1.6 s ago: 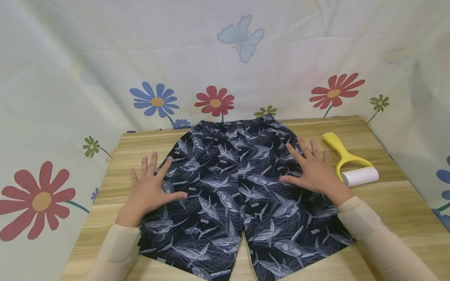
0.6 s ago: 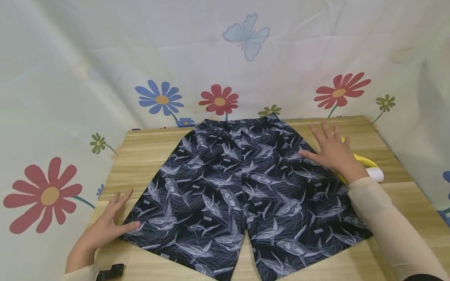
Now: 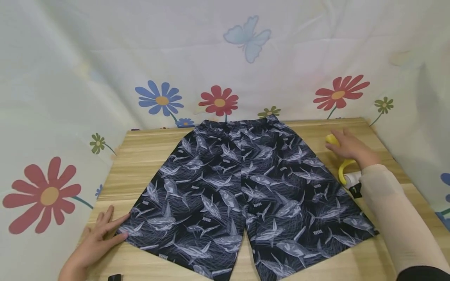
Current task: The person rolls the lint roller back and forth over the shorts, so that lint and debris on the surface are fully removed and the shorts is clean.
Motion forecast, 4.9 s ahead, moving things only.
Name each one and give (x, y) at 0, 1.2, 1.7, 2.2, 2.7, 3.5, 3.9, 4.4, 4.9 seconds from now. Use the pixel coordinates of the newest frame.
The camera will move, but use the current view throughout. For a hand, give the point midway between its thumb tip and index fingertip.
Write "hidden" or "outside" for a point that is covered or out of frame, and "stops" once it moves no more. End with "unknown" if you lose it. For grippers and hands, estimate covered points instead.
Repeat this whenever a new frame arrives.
yellow lint roller: (347, 162) (341, 147) (328, 135) (282, 134) (235, 145) (181, 167) (152, 188) (137, 199) (134, 207)
right hand: (323, 137) (328, 118) (309, 103) (276, 103) (230, 113) (182, 135) (156, 153) (144, 165) (143, 176)

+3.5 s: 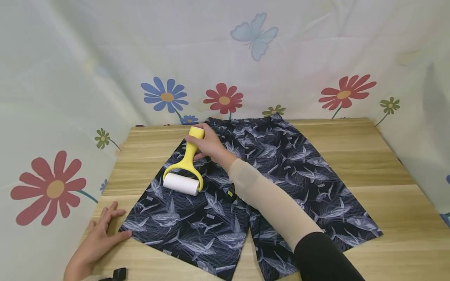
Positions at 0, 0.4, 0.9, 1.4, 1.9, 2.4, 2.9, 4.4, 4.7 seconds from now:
yellow lint roller: (187, 163) (158, 183) (143, 194) (141, 203) (146, 199) (157, 187) (175, 167) (211, 125) (215, 121)
right hand: (187, 132) (161, 149) (149, 161) (148, 172) (153, 171) (163, 161) (179, 144) (211, 104) (211, 99)

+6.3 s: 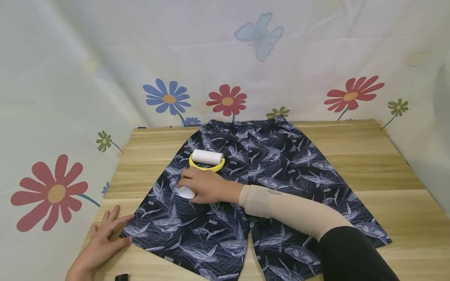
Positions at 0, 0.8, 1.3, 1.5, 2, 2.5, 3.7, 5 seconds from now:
yellow lint roller: (202, 169) (192, 193) (183, 220) (177, 230) (158, 239) (159, 227) (203, 176) (236, 134)
right hand: (181, 192) (171, 222) (152, 257) (143, 271) outside (140, 212) (207, 151) (239, 112)

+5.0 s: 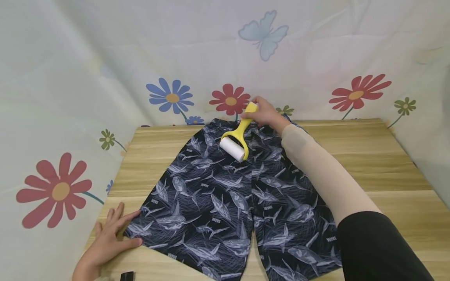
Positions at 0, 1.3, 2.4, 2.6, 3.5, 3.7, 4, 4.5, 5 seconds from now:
yellow lint roller: (239, 133) (246, 120) (238, 185) (236, 196) (252, 162) (255, 153) (260, 134) (260, 124) (262, 150)
right hand: (242, 111) (233, 107) (221, 205) (220, 216) (256, 131) (259, 122) (259, 104) (253, 104) (258, 167)

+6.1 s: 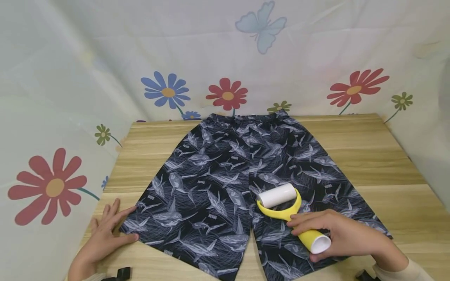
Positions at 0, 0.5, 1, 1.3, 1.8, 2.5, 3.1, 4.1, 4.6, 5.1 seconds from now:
yellow lint roller: (289, 215) (305, 247) (322, 259) (317, 231) (304, 192) (282, 151) (278, 122) (289, 154) (306, 178) (329, 209)
right hand: (295, 242) (313, 276) (323, 265) (307, 217) (287, 170) (272, 133) (270, 109) (289, 165) (308, 189) (334, 216)

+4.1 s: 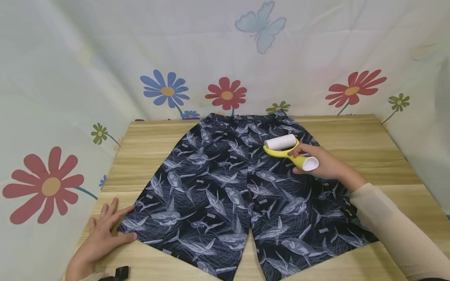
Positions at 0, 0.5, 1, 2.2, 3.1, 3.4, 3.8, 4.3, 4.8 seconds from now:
yellow lint roller: (288, 154) (305, 178) (327, 208) (344, 217) (313, 157) (304, 139) (298, 125) (295, 119) (310, 137)
right hand: (288, 164) (307, 188) (333, 215) (333, 207) (300, 146) (294, 129) (292, 119) (291, 118) (306, 134)

